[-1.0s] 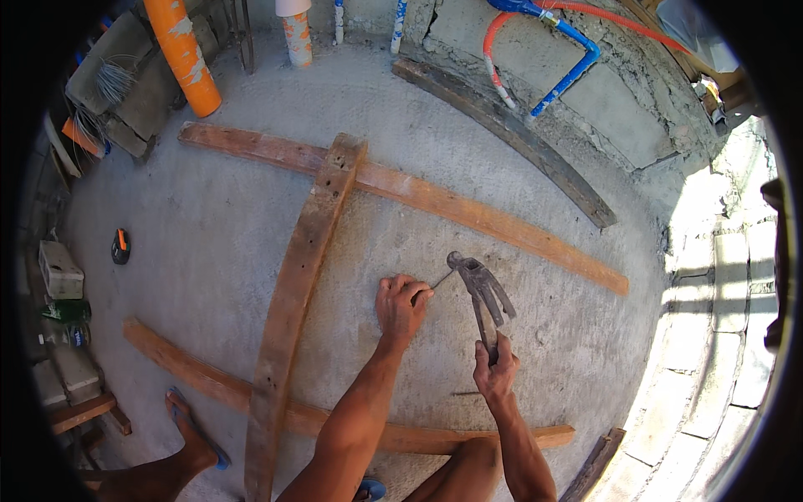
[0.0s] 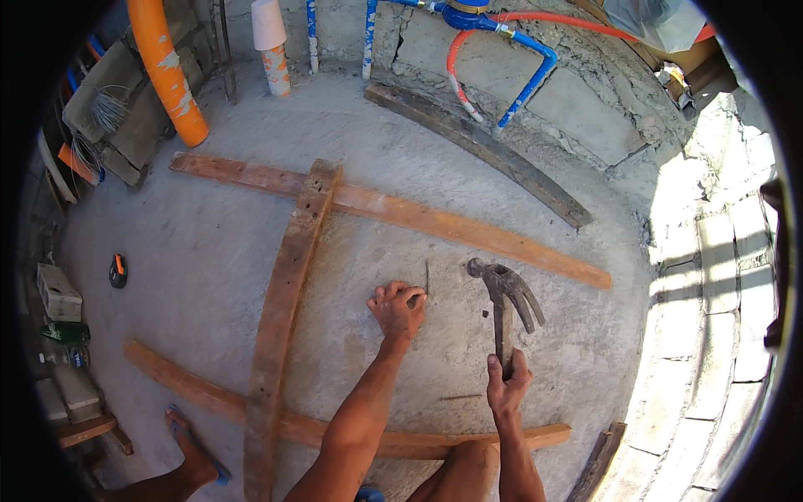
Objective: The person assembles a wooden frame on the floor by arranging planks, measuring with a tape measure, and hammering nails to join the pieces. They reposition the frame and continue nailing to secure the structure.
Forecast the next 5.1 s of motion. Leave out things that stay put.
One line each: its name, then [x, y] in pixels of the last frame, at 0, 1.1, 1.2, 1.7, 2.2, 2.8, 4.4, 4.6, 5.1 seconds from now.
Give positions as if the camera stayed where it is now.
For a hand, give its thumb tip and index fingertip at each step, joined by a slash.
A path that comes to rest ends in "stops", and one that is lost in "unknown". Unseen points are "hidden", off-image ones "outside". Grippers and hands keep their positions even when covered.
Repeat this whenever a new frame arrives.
claw hammer: [503, 319] [467, 320] [476, 317] [463, 305] [472, 308] [469, 313] [325, 421] [321, 413] [305, 430]
long metal nail: [427, 277] [429, 275] [429, 275] [433, 275] [431, 273] [431, 272] [215, 433] [217, 430] [221, 422]
left hand: [424, 303]/[419, 295] [433, 299]/[403, 274] [435, 300]/[403, 274] [441, 296]/[400, 270] [438, 296]/[399, 270] [437, 294]/[409, 272] [217, 432]/[212, 432] [213, 429]/[207, 428] [247, 422]/[245, 412]
right hand: [490, 357]/[500, 350] [467, 346]/[478, 340] [472, 349]/[482, 343] [464, 334]/[475, 329] [466, 338]/[476, 334] [471, 347]/[478, 350] [347, 461]/[363, 451] [344, 454]/[361, 446] [330, 466]/[343, 449]

